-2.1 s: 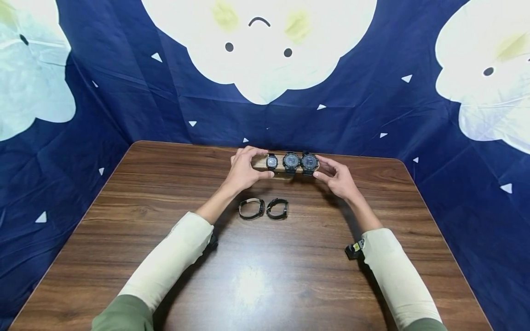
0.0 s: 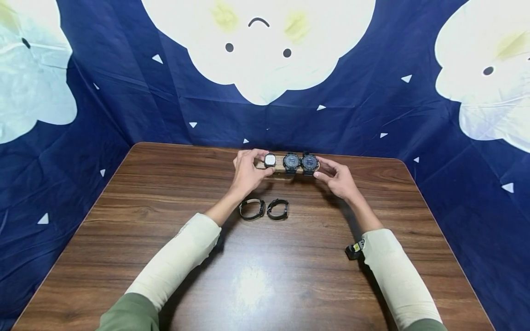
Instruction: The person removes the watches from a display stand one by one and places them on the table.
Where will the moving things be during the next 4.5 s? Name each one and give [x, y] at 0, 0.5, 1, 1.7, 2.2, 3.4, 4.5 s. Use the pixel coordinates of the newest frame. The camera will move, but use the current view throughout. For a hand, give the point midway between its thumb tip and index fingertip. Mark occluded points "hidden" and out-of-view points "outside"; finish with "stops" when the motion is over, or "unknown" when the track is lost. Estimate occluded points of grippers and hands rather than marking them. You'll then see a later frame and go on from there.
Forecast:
small slim black watch: [270, 160] [268, 160] [264, 159] [260, 160] [253, 158] [242, 157] [235, 162]
left hand: [264, 162] [263, 162] [258, 160] [253, 161] [247, 160] [235, 158] [228, 164]

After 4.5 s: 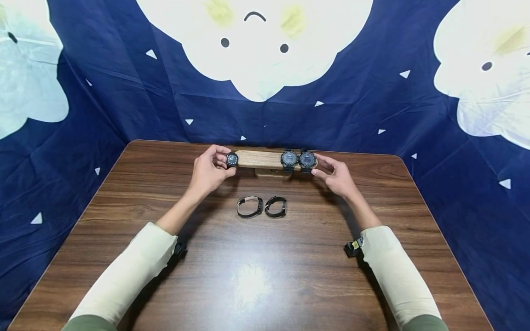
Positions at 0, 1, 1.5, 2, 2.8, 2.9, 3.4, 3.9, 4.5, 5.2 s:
small slim black watch: [232, 160] [255, 186] [264, 213] [270, 231] [263, 235] [264, 235] [261, 236] [258, 233] stops
left hand: [225, 161] [247, 189] [256, 216] [262, 233] [256, 238] [256, 238] [256, 237] [252, 213] [234, 160] [235, 155]

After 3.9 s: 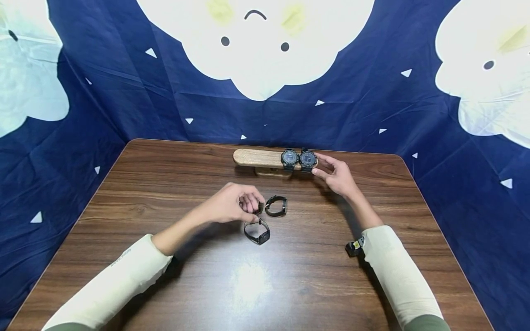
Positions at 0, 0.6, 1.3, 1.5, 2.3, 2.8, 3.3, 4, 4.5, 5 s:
left hand: [252, 212] [235, 159] [235, 154] [236, 154] [239, 157] stops

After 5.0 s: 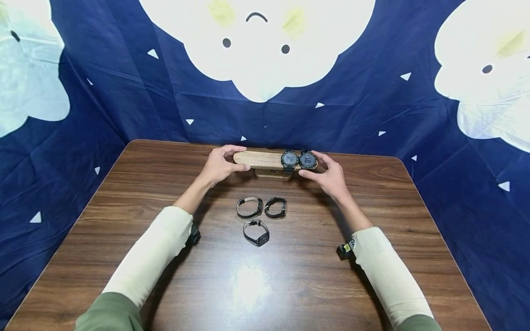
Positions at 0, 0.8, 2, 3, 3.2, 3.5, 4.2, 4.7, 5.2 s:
chunky black sports watch: [308, 160] [310, 160] [318, 161] [326, 164] [327, 165] [326, 169] [324, 174] [321, 180] [314, 189]
right hand: [299, 161] [301, 161] [309, 161] [317, 165] [318, 166] [318, 170] [319, 177] [317, 184] [310, 192]

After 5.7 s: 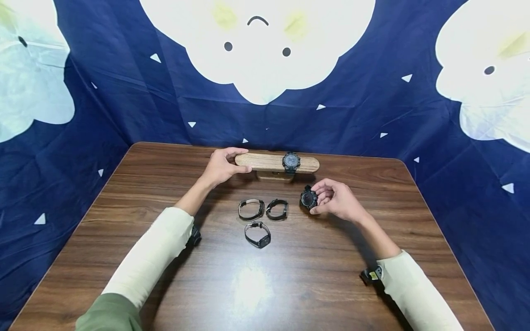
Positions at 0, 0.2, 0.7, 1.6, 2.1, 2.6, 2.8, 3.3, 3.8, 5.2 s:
right hand: [306, 203] [303, 205] [298, 207] [298, 204] [298, 188] [297, 173] [297, 169] [294, 165] [290, 162] [285, 162]

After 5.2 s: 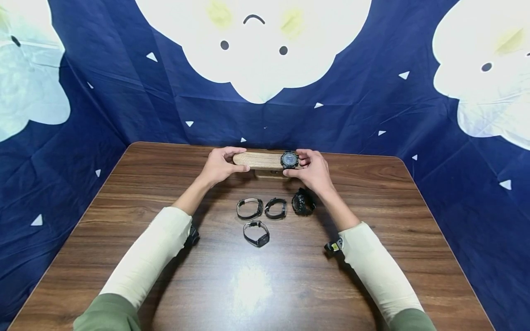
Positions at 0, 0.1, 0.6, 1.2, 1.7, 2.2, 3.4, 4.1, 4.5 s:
chunky dark green sports watch: [290, 160] [289, 160] [289, 160] [290, 160] [290, 160] [294, 160] [310, 159] [322, 160] [326, 163]
right hand: [284, 161] [283, 161] [282, 161] [282, 161] [281, 161] [286, 161] [302, 159] [315, 159] [318, 165]

